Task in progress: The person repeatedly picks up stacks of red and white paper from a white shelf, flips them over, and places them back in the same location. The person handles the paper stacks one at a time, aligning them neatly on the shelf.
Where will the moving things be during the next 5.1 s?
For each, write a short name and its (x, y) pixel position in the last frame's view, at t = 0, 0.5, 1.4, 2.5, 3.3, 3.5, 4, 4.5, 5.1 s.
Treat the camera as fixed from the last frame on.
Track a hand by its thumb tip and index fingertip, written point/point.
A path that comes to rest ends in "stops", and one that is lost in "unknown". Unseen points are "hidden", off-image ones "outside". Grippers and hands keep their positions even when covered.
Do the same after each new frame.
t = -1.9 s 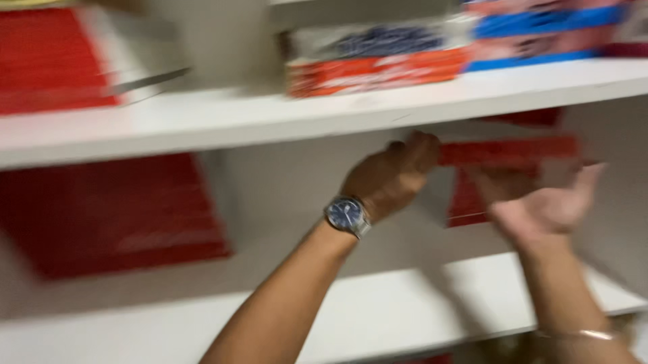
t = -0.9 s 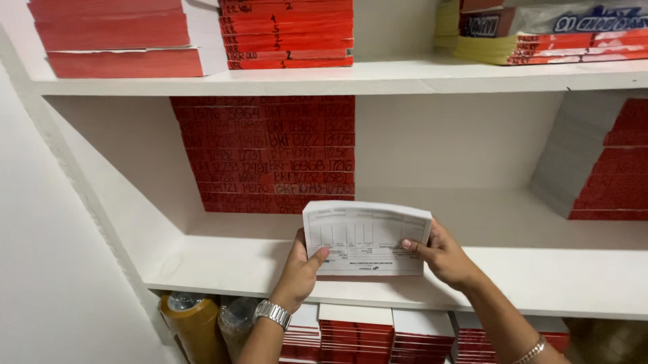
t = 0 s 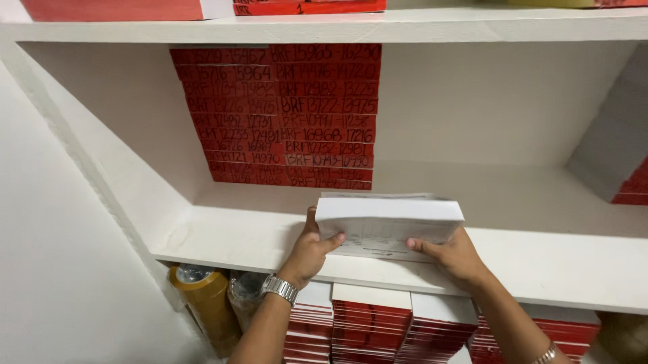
red-edged paper stack marked 10247-10493: (387, 227) (386, 226) (387, 223) (304, 212) (247, 194) (247, 196) stops
left hand: (338, 239)/(328, 214) (341, 219)/(341, 212) (330, 224)/(331, 228) (214, 215)/(219, 214) (202, 235)/(204, 217) (205, 231)/(205, 214) stops
right hand: (400, 247)/(409, 224) (399, 245)/(403, 222) (398, 237)/(402, 219) (320, 200)/(328, 212) (247, 181)/(268, 191) (244, 184)/(278, 189) (247, 228)/(262, 191) (263, 227)/(265, 201) (257, 227)/(260, 203)

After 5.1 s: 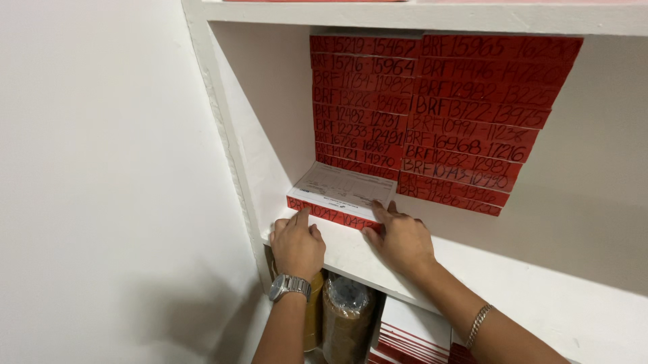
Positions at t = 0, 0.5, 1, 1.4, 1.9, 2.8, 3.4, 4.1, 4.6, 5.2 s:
red-edged paper stack marked 10247-10493: (341, 195) (341, 196) (340, 197) (343, 196) (348, 214) stops
red-edged paper stack marked 13476-13721: hidden hidden hidden hidden hidden outside outside outside outside (599, 230)
left hand: (313, 228)/(308, 210) (313, 229)/(314, 204) (312, 230)/(311, 205) (314, 228)/(312, 203) (314, 231)/(319, 207) outside outside outside outside (399, 223)/(424, 206)
right hand: (367, 235)/(371, 208) (366, 235)/(369, 215) (364, 235)/(366, 219) (368, 235)/(370, 214) (519, 268)/(519, 244) outside outside outside outside (580, 209)/(546, 204)

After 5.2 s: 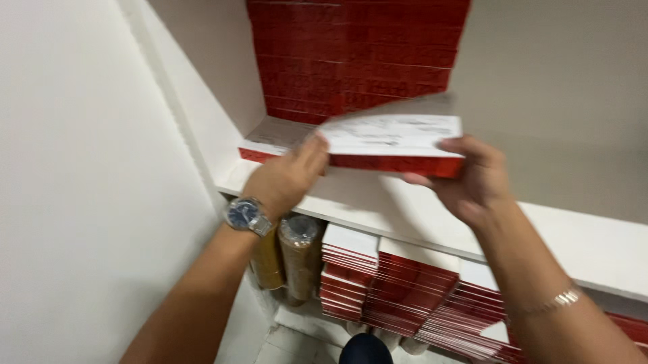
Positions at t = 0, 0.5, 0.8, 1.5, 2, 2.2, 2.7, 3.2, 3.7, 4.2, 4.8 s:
red-edged paper stack marked 13476-13721: (390, 140) (284, 141) (282, 137) (276, 134) (272, 134) stops
left hand: (308, 160)/(329, 144) (259, 165)/(262, 152) (267, 164)/(259, 168) (270, 163)/(260, 162) (266, 162)/(259, 161) (264, 161)/(260, 162) (271, 163)/(267, 167) (268, 156)/(264, 164) (267, 148)/(260, 163) (268, 148)/(257, 163) (269, 158)/(256, 161)
right hand: (439, 136)/(430, 137) (328, 152)/(334, 157) (315, 155)/(343, 148) (324, 164)/(348, 139) (321, 163)/(343, 140) (315, 167)/(333, 141) (306, 173)/(333, 134) (319, 181)/(321, 175) (299, 171)/(283, 156) (309, 168)/(303, 163) (306, 178)/(291, 162)

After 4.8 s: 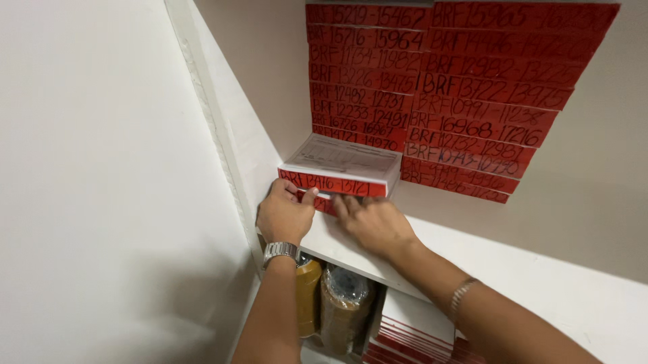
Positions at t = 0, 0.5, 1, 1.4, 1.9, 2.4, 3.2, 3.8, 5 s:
red-edged paper stack marked 13476-13721: (340, 167) (340, 173) (340, 173) (340, 172) (340, 172) (341, 173) (340, 173) (475, 148) (324, 181)
left hand: (314, 192)/(296, 195) (313, 205)/(306, 202) (310, 204)/(304, 202) (311, 204)/(305, 201) (294, 204)/(285, 194) (299, 197)/(286, 185) (299, 197)/(289, 189) (417, 170)/(412, 160) (376, 214)/(383, 181)
right hand: (358, 218)/(340, 198) (373, 219)/(389, 178) (371, 224)/(396, 173) (389, 210)/(407, 171) (385, 217)/(401, 174) (383, 219)/(399, 176) (390, 204)/(401, 176) (539, 210)/(567, 166) outside

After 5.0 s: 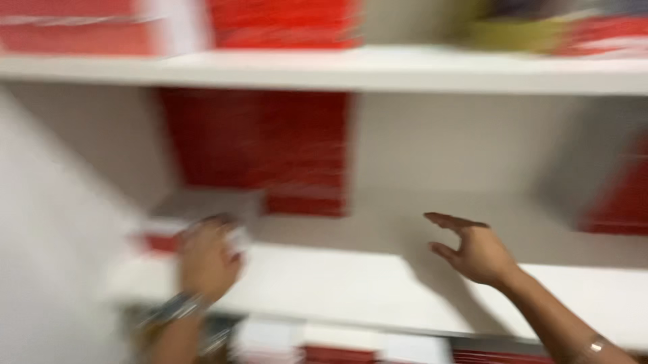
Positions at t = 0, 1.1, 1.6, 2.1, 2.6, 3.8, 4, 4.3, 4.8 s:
red-edged paper stack marked 15468-15715: hidden outside outside (589, 228) (345, 220) (168, 219) (166, 222) (176, 222) (211, 244)
left hand: (238, 255)/(239, 224) (612, 154)/(612, 120) (605, 154)/(604, 131) (523, 231)/(524, 201) (286, 246)/(286, 260) (131, 240)/(111, 250) (142, 223)/(139, 248) (167, 232)/(136, 251) (162, 271)/(163, 258)
right hand: (431, 245)/(428, 214) (610, 269)/(609, 254) (646, 264)/outside outside/(597, 205) (399, 225)/(370, 207) (212, 220)/(230, 217) (198, 234)/(226, 221) (208, 237)/(225, 235) (258, 258)/(268, 231)

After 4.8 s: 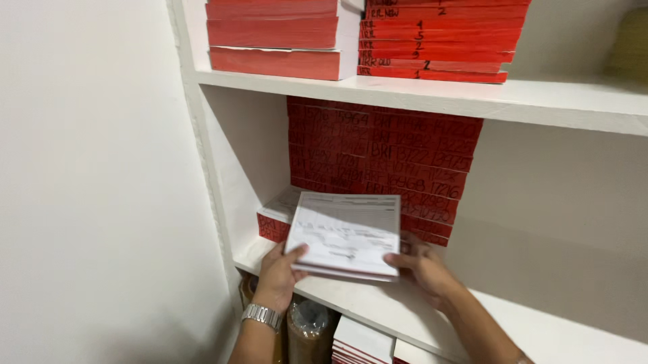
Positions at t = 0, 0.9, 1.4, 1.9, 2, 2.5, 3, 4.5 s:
red-edged paper stack marked 15468-15715: (345, 235) (396, 258) (384, 231) (346, 224) (341, 217) (318, 206) (308, 202) (311, 210)
left hand: (308, 247)/(305, 237) (365, 262)/(354, 250) (369, 252)/(323, 221) (297, 207)/(293, 206) (289, 205)/(279, 209) (314, 237)/(278, 219) (323, 232)/(277, 218) (328, 239)/(274, 218)
right hand: (386, 257)/(391, 235) (416, 281)/(416, 259) (407, 245)/(427, 237) (376, 219)/(378, 231) (365, 213)/(368, 224) (334, 204)/(347, 210) (325, 205)/(343, 206) (555, 314)/(538, 279)

